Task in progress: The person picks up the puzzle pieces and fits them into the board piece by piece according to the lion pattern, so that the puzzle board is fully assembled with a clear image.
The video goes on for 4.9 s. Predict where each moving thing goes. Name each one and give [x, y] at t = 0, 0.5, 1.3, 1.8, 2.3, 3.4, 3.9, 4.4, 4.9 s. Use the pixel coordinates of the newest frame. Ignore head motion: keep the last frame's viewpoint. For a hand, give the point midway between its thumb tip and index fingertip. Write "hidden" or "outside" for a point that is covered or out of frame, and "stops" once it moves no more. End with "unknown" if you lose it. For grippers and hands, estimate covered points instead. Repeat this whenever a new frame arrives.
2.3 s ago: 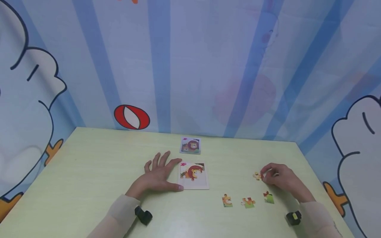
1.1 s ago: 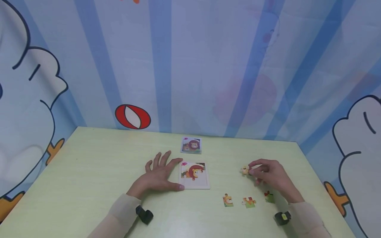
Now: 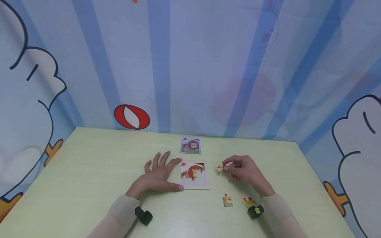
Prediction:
yellow and brown lion-face puzzle piece: [220, 169] [207, 171] [200, 173] stops
right hand: [220, 163] [209, 165] [200, 167] [200, 167] [201, 168] [212, 169] [219, 181] [221, 190] [221, 192]

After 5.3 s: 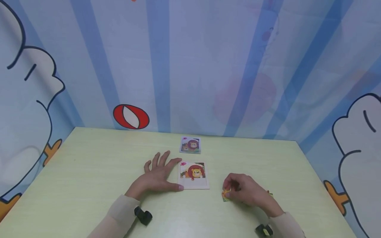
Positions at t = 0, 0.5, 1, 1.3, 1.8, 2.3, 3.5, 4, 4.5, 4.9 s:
orange lion-cub corner puzzle piece: [226, 195] [217, 186] [204, 179] [197, 177] [190, 177] [185, 179] stops
right hand: [222, 186] [214, 175] [203, 170] [197, 169] [191, 169] [186, 171] stops

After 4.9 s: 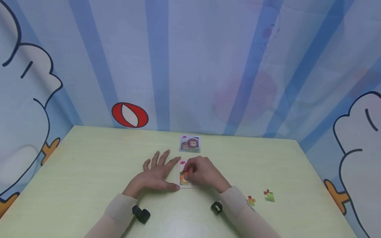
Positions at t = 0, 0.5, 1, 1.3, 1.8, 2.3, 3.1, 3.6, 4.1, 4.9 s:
right hand: [185, 171] [185, 172] [186, 170] [186, 169] [186, 170] [187, 169] [203, 163] [218, 167] [228, 172] [242, 195]

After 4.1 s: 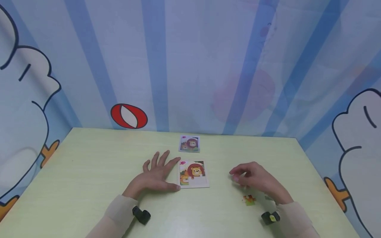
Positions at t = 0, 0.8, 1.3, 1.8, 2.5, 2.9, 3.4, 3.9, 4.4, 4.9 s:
orange, red and green edge puzzle piece: [249, 200] [249, 199] [246, 197] [239, 190] [217, 179] [205, 179] [197, 178] [195, 180] stops
right hand: [228, 172] [243, 194] [241, 192] [235, 182] [215, 172] [204, 172] [197, 170] [195, 172] stops

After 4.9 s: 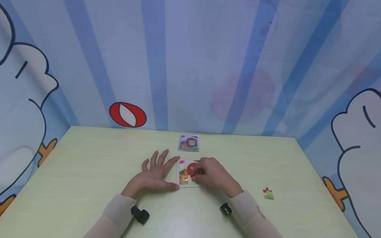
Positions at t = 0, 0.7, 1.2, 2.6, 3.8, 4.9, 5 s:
green and red corner puzzle piece: [268, 194] [268, 194] [268, 194] hidden [268, 193] [261, 185] [257, 184]
right hand: [191, 172] [192, 173] [192, 172] [229, 170] [260, 185] [252, 176] [249, 173]

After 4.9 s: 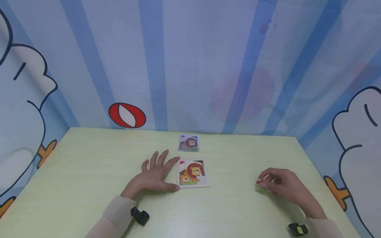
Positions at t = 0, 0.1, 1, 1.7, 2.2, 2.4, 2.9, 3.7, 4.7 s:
green and red corner puzzle piece: [261, 185] [257, 184] [233, 178] [212, 177] [203, 179] stops
right hand: [253, 176] [249, 173] [229, 169] [209, 169] [202, 170] stops

